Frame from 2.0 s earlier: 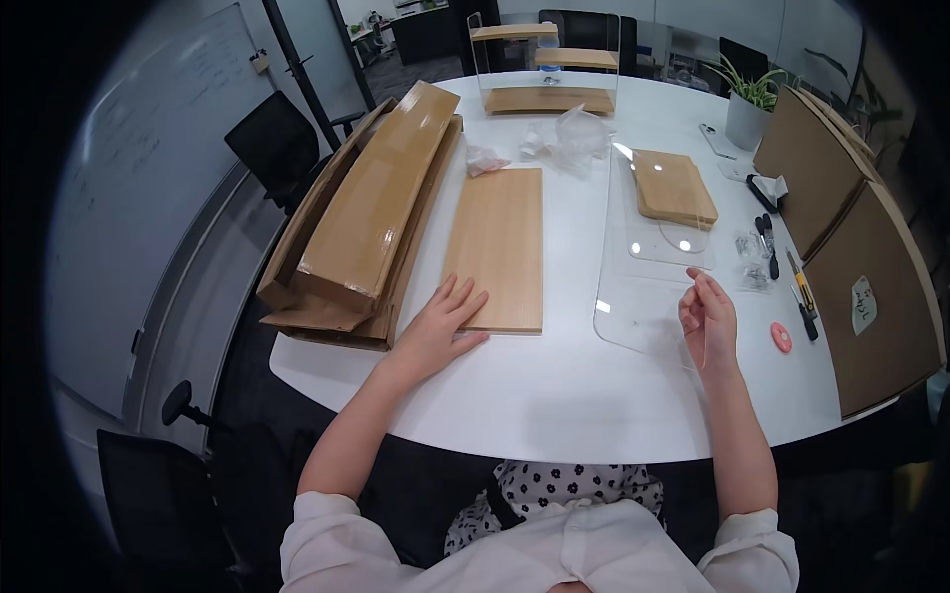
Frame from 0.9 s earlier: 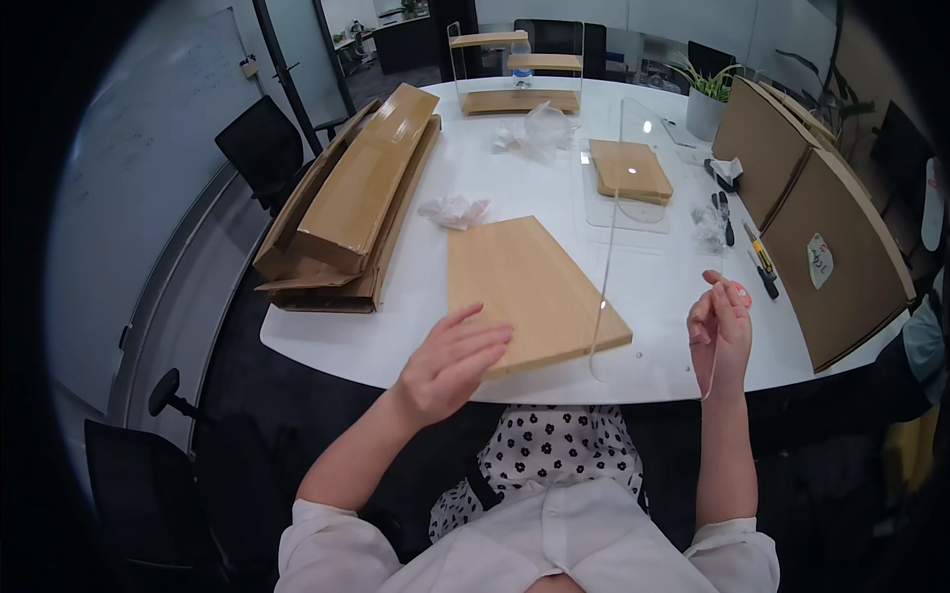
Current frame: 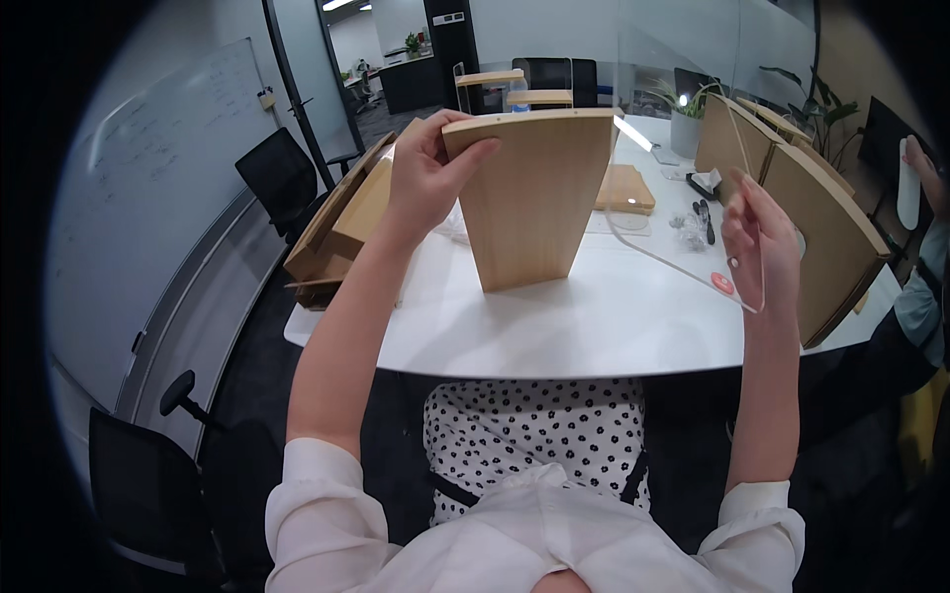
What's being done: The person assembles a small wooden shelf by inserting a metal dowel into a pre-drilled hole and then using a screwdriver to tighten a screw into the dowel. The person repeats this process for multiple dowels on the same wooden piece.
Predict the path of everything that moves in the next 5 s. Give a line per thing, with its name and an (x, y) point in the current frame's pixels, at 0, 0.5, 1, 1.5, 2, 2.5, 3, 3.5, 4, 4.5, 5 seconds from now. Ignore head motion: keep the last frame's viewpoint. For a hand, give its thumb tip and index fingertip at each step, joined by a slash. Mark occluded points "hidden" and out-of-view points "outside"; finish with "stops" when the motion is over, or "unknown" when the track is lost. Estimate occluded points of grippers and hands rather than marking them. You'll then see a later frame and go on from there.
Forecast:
large wooden board: (528, 203) (512, 153) (515, 154) (513, 124) (516, 111) (507, 136) (507, 132) (508, 123) (511, 108) stops
large clear acrylic panel: (687, 193) (522, 78) (507, 86) (518, 99) (512, 90) (520, 108) (516, 114) (511, 109) (511, 88) stops
small crumpled plastic wrapper: (451, 230) (451, 230) (451, 230) (451, 230) (451, 230) (451, 230) (481, 237) (475, 193) (469, 164) stops
left hand: (492, 149)/(484, 134) (470, 149)/(472, 134) (481, 162)/(481, 145) (478, 140)/(480, 124) (471, 114)/(477, 120) (430, 152)/(441, 163) (472, 245)/(466, 234) (471, 191)/(458, 194) (463, 94)/(480, 109) (476, 108)/(472, 114) (476, 109)/(468, 117)
right hand: (748, 182)/(724, 172) (577, 42)/(564, 54) (556, 80)/(549, 91) (563, 92)/(554, 100) (569, 86)/(574, 101) (569, 111)/(571, 114) (562, 116)/(569, 113) (557, 116)/(563, 112) (562, 113)/(566, 117) (570, 101)/(569, 109) (568, 99)/(567, 108)

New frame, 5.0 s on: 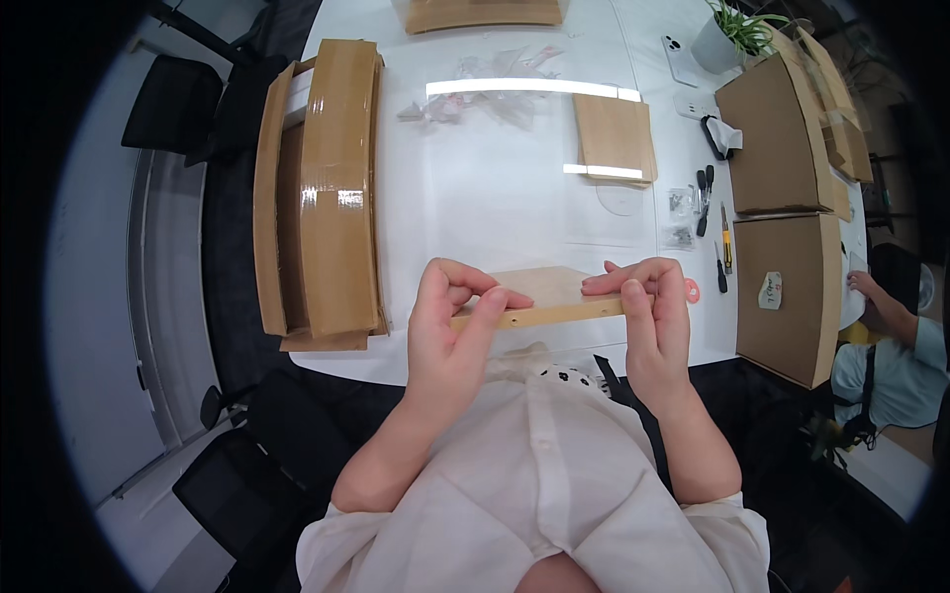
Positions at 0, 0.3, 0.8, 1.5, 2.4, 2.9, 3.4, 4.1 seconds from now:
small clear screw bag: (680, 202) (680, 202) (680, 202) (680, 202) (680, 202) (672, 201) (657, 225) (679, 218)
left hand: (499, 289)/(485, 287) (489, 291)/(485, 289) (506, 286)/(491, 275) (493, 289)/(487, 280) (491, 300)/(474, 286) (497, 311)/(476, 296) (494, 312)/(475, 299) (487, 312)/(471, 303)
right hand: (629, 278)/(621, 282) (626, 282)/(621, 287) (624, 273)/(624, 274) (619, 275)/(624, 275) (679, 215)/(697, 206) (660, 215)/(671, 210) (658, 226)/(657, 227) (677, 221)/(680, 216)

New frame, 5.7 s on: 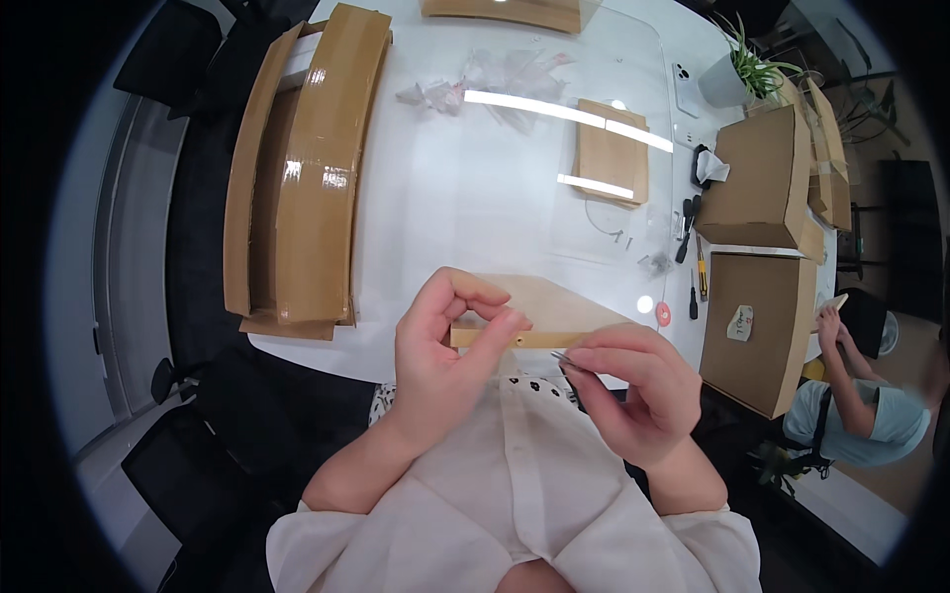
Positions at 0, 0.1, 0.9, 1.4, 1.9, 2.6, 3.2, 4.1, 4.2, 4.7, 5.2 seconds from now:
large clear acrylic panel: (561, 185) (565, 186) (561, 189) (559, 187) (562, 187) (562, 182) (560, 189) (547, 178) (549, 177) (556, 175) (570, 162)
silver screw: (561, 356) (542, 352) (527, 326) (529, 337) (521, 329) (524, 323) (515, 330) (476, 359) (479, 359) (509, 338) (528, 314)
yellow and black screwdriver: (702, 270) (702, 270) (702, 270) (702, 270) (702, 270) (702, 270) (702, 270) (698, 269) (697, 266) (703, 286) (645, 424)
left hand: (517, 313)/(500, 301) (521, 310)/(504, 297) (526, 299)/(509, 289) (521, 303)/(505, 293) (518, 298)/(502, 288) (522, 294)/(505, 284) (507, 297)/(494, 285) (475, 318)/(459, 305) (478, 318)/(462, 305) (503, 304)/(489, 295) (520, 282)/(508, 278)
right hand: (571, 367)/(581, 350) (550, 360)/(554, 343) (539, 335)/(539, 329) (533, 332)/(535, 326) (528, 336)/(532, 321) (522, 335)/(539, 328) (511, 346)/(525, 330) (698, 286)/(706, 279) (697, 283)/(703, 279) (699, 311)/(708, 300) (697, 450)/(692, 420)

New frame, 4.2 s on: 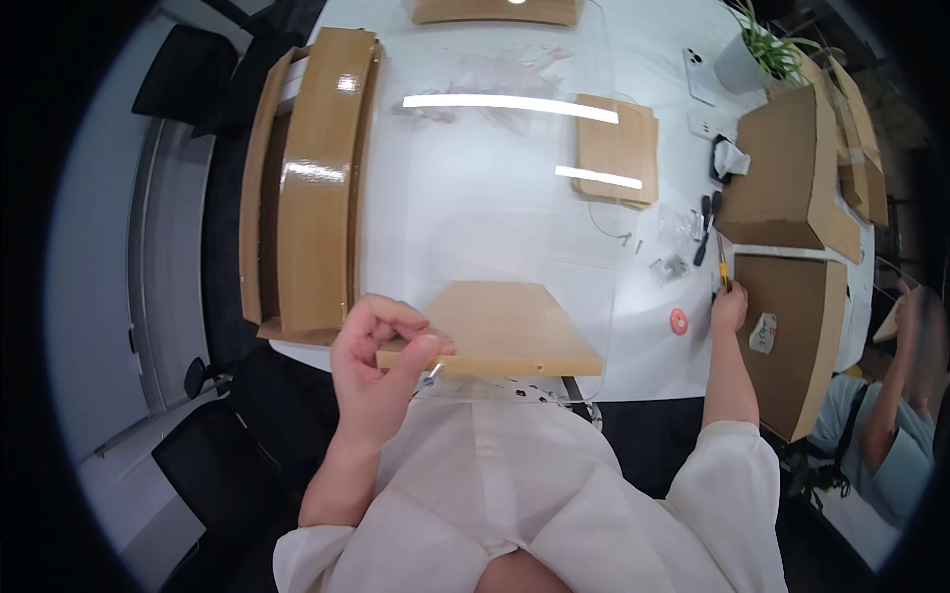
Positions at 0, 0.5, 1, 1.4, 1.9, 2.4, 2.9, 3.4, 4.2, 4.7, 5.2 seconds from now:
large wooden board: (499, 328) (501, 336) (507, 334) (505, 332) (507, 335) (504, 333) (426, 323) (469, 343) (477, 321) (434, 310) (433, 306)
large clear acrylic panel: (502, 190) (498, 189) (507, 174) (506, 181) (505, 185) (507, 174) (480, 176) (479, 184) (505, 176) stops
silver screw: (429, 378) (457, 359) (478, 335) (478, 331) (484, 334) (484, 322) hidden hidden hidden hidden hidden
yellow and black screwdriver: (723, 268) (709, 297) (502, 489) (409, 492) (377, 481) (251, 519) (246, 518) (241, 516) hidden hidden hidden
left hand: (430, 338)/(413, 326) (451, 326)/(438, 317) (468, 303)/(458, 298) (471, 302)/(460, 294) (476, 305)/(464, 297) (475, 297)/(464, 289) (464, 309)/(454, 295) (454, 314)/(445, 299) (475, 291)/(465, 286) (474, 289)/(467, 283) (467, 286)/(466, 281)
right hand: (723, 287)/(730, 283) (706, 324)/(716, 312) (614, 512)/(579, 489) (573, 543)/(491, 499) (552, 534)/(477, 515) (384, 520)/(377, 571) (424, 542)/outside (428, 514)/outside (494, 555)/outside (509, 587)/outside (518, 583)/outside

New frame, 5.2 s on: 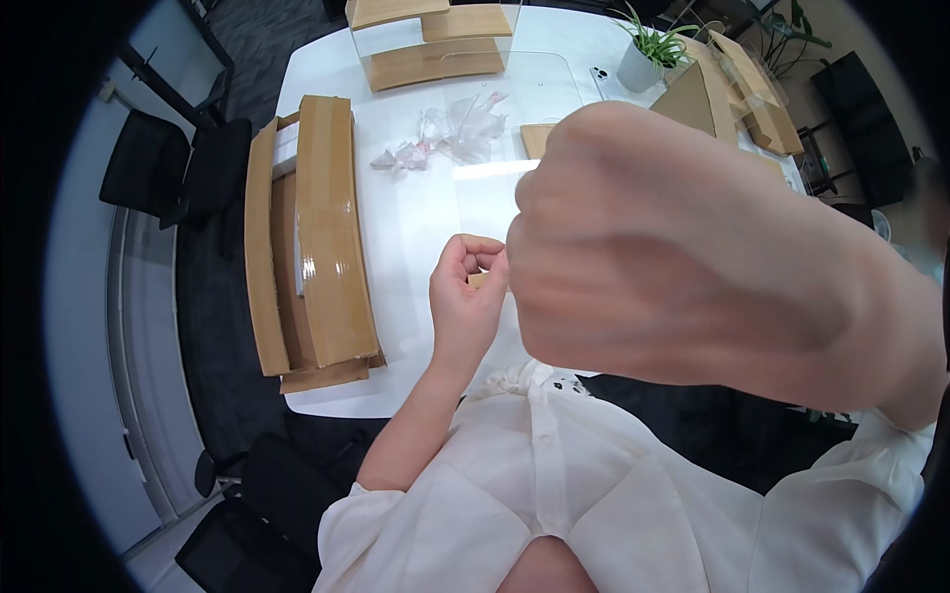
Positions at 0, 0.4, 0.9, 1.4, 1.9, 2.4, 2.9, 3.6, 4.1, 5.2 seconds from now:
large wooden board: (478, 279) (478, 279) (478, 280) (479, 277) (479, 276) (479, 277) (480, 275) (488, 280) hidden (527, 274)
right hand: (659, 272)/(707, 307) (657, 283)/(677, 304) (647, 252)/(678, 276) (642, 273)/(672, 278) (628, 248)/(664, 268) (631, 239)/(666, 269) (604, 234)/(644, 272) (600, 266)/(613, 286) (636, 281)/(648, 288) (629, 241)/(629, 230)

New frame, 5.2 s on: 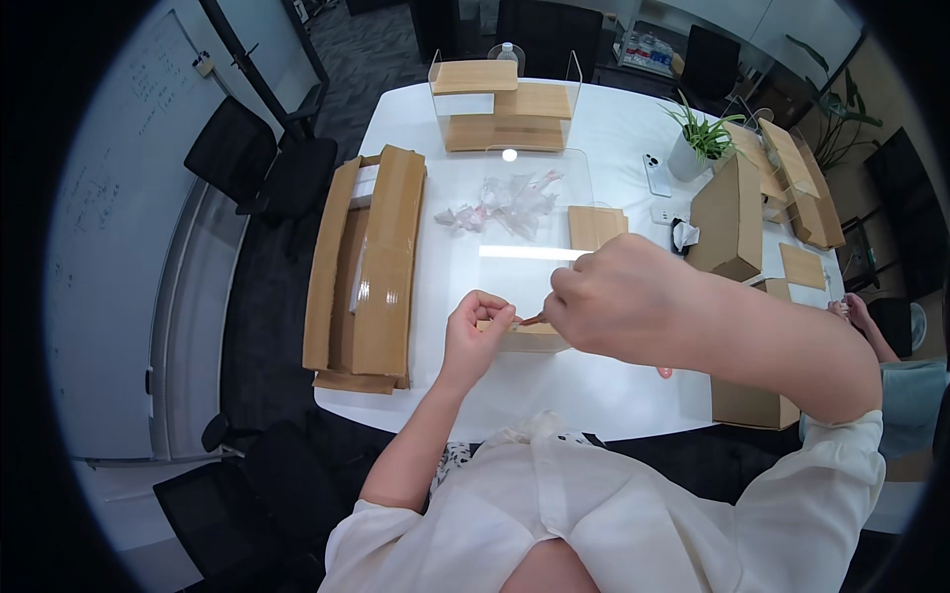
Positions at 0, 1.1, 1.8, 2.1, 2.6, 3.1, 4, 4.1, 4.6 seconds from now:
silver screw: (518, 323) (502, 359) (510, 349) (514, 351) (512, 348) (510, 344) (516, 333) stops
silver screw: hidden hidden (601, 352) (613, 328) (608, 340) (606, 340) (573, 328) hidden hidden
yellow and black screwdriver: (536, 319) (634, 309) (663, 362) (647, 324) (639, 342) (631, 342) (606, 334) (604, 335) (587, 337)
left hand: (509, 308)/(506, 308) (499, 338)/(488, 336) (505, 329)/(499, 325) (508, 329)/(503, 325) (507, 328)/(501, 322) (506, 326)/(500, 317) (511, 318)/(505, 309) stops
right hand: (596, 320)/(596, 311) (626, 317)/(631, 320) (607, 357)/(608, 346) (621, 327)/(619, 330) (617, 338)/(618, 342) (605, 344)/(607, 345) (585, 334)/(585, 323) stops

